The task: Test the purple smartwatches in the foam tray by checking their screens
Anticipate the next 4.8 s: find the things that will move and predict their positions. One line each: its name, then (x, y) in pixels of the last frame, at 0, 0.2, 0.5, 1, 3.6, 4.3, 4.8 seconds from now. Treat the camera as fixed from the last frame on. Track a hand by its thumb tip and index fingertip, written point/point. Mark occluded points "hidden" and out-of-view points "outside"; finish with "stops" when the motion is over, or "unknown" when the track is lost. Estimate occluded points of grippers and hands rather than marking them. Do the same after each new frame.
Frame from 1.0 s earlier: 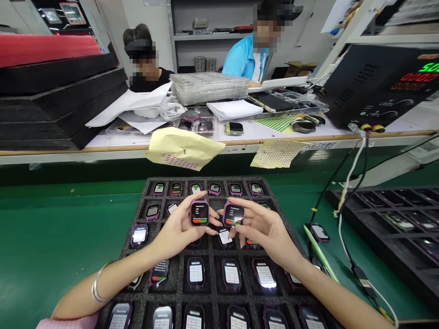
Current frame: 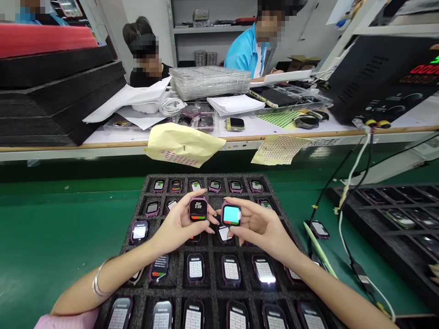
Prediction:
purple smartwatch: (198, 210) (197, 209) (193, 207) (189, 206) (195, 203) stops
purple smartwatch: (231, 215) (228, 210) (223, 202) (221, 205) hidden hidden hidden
purple smartwatch: (152, 207) (152, 207) (152, 207) (152, 207) (143, 195) (170, 215) (165, 218)
purple smartwatch: (172, 207) (172, 207) (172, 207) hidden hidden (185, 220) (178, 225)
left hand: (211, 221)/(209, 189) (211, 221)/(207, 190) (206, 223)/(201, 186) (197, 203)/(200, 189) (155, 209)/(150, 190) (177, 235)/(181, 194) (172, 208)/(180, 200)
right hand: (229, 227)/(223, 199) (227, 222)/(222, 193) (224, 211)/(215, 191) (222, 213)/(215, 193) unknown

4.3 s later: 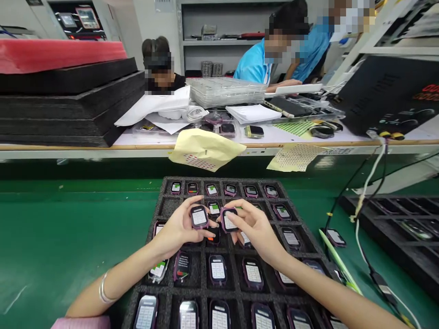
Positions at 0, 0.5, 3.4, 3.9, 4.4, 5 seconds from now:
purple smartwatch: (199, 217) (196, 220) hidden (203, 224) (208, 227) (206, 225)
purple smartwatch: (230, 220) (228, 224) (240, 231) (244, 227) stops
left hand: (208, 237)/(207, 197) (204, 210)/(209, 203) unknown
right hand: (227, 211)/(225, 208) (231, 218)/(223, 209) (237, 236)/(231, 205) (247, 238)/(237, 204) (246, 221)/(237, 205) (247, 228)/(236, 207)

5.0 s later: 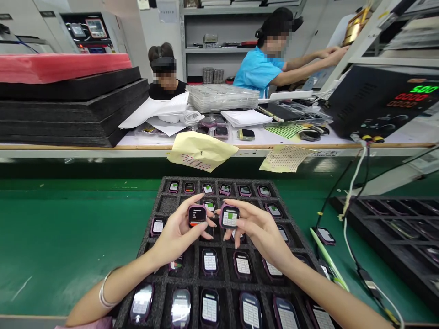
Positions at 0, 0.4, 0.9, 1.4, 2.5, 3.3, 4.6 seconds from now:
purple smartwatch: (198, 216) (196, 216) (196, 215) (195, 218) (165, 195) (167, 205) (167, 205)
purple smartwatch: (230, 217) (231, 220) (229, 220) (227, 221) (184, 202) (189, 206) (189, 206)
purple smartwatch: (158, 226) (158, 226) (158, 226) (158, 226) (158, 226) (159, 225) (197, 210)
purple smartwatch: (178, 226) (178, 226) (178, 226) (178, 226) (178, 226) (180, 225) (225, 212)
left hand: (208, 223)/(205, 194) (206, 221)/(206, 198) (205, 222)/(204, 194) (204, 215)/(205, 201) (171, 203)/(169, 184) (159, 232)/(159, 221) (198, 219)/(203, 196)
right hand: (234, 219)/(225, 200) (234, 214)/(224, 203) (232, 224)/(224, 202) (231, 226)/(223, 203) (184, 208)/(181, 194) (183, 234)/(181, 220) (225, 213)/(217, 196)

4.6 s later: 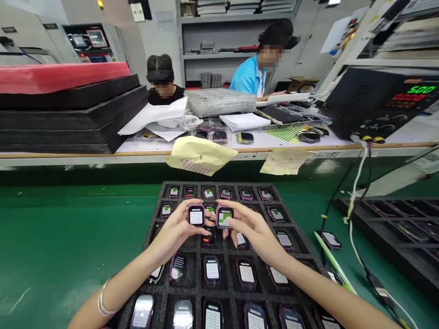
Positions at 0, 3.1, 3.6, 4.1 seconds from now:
purple smartwatch: (196, 216) hidden (200, 231) (201, 233)
purple smartwatch: (224, 218) (282, 223) (236, 227) (236, 229)
right hand: (225, 219)/(216, 201) (291, 249)/(271, 197) (238, 236)/(229, 208) (236, 229)/(229, 209)

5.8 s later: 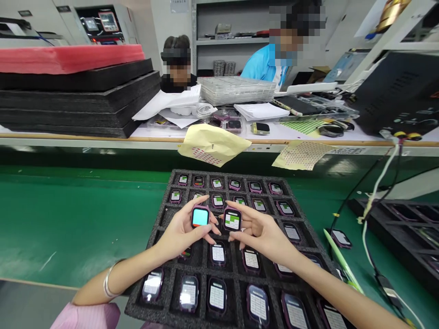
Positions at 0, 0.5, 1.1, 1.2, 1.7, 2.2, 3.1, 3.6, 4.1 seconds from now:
purple smartwatch: (200, 218) (174, 213) (173, 218) stops
purple smartwatch: (232, 220) (188, 216) hidden hidden hidden hidden (197, 218) stops
purple smartwatch: hidden hidden (216, 224) (217, 225) (226, 209) (221, 216) (226, 223) stops
purple smartwatch: hidden hidden (244, 228) (245, 228) (248, 209) (247, 219) (254, 221) (252, 223) (253, 226)
left hand: (213, 226)/(210, 195) (179, 222)/(181, 203) (212, 231)/(215, 221) (215, 232)/(218, 222) (225, 227)/(226, 202) (225, 233)/(228, 207) (226, 236)/(234, 213) (236, 242)/(236, 211) (233, 224)/(237, 218)
right hand: (232, 231)/(227, 200) (191, 225)/(184, 206) (252, 235)/(240, 221) (253, 235)/(240, 221) (249, 220)/(241, 199) (248, 228)/(241, 207) (255, 219)/(248, 208) (252, 233)/(247, 208) (253, 230)/(247, 211)

